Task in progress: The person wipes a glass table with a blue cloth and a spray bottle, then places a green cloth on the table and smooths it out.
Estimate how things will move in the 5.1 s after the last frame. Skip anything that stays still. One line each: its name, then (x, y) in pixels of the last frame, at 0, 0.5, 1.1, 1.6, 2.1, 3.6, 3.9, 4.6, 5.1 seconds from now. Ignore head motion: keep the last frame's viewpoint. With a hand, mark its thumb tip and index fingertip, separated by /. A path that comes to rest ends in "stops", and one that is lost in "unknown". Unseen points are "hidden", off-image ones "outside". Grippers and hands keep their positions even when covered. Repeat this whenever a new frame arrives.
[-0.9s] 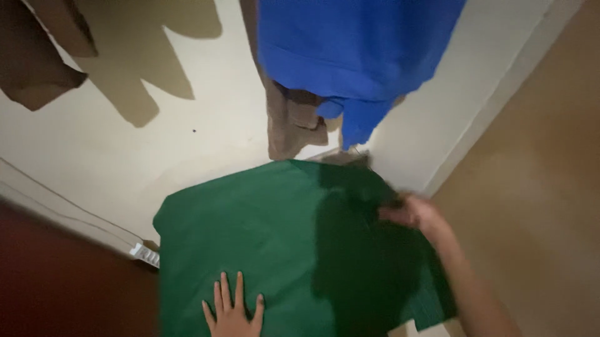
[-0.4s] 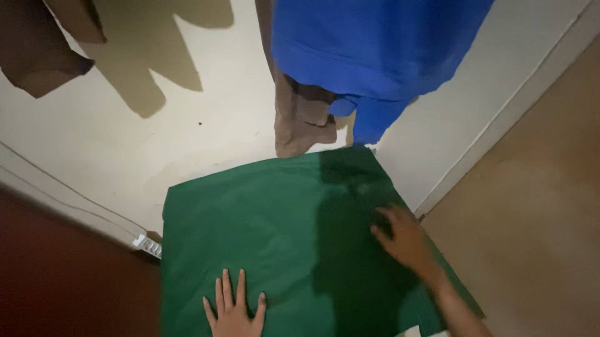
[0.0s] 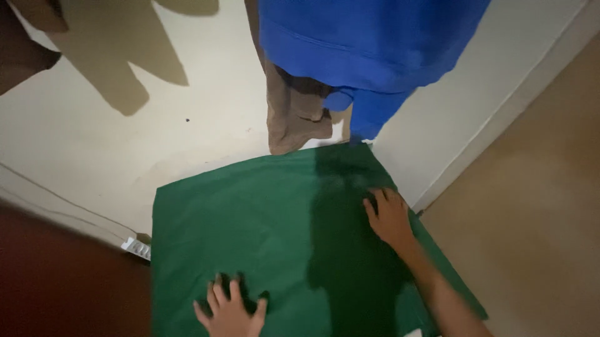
green cloth: (289, 257) (278, 230) (295, 235) (297, 250) (295, 250) (281, 231) (281, 235) stops
left hand: (264, 293)/(236, 275) (286, 232)/(267, 208) (287, 232)/(268, 211) (269, 283)/(242, 260) unknown
right hand: (365, 203)/(368, 192) (338, 157)/(356, 137) (428, 170)/(429, 170) (399, 243)/(408, 224) (441, 260)/(448, 276) (423, 229)/(419, 226) (421, 233)/(417, 238) (426, 244)/(437, 256) (311, 257)/(321, 224)

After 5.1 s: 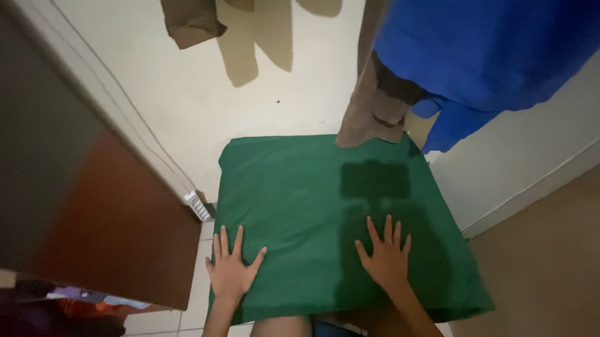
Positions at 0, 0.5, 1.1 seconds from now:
left hand: (266, 250)/(241, 224) (256, 249)/(229, 225) (281, 244)/(263, 221)
right hand: (356, 242)/(370, 216) (342, 244)/(356, 217) (350, 238)/(362, 214)

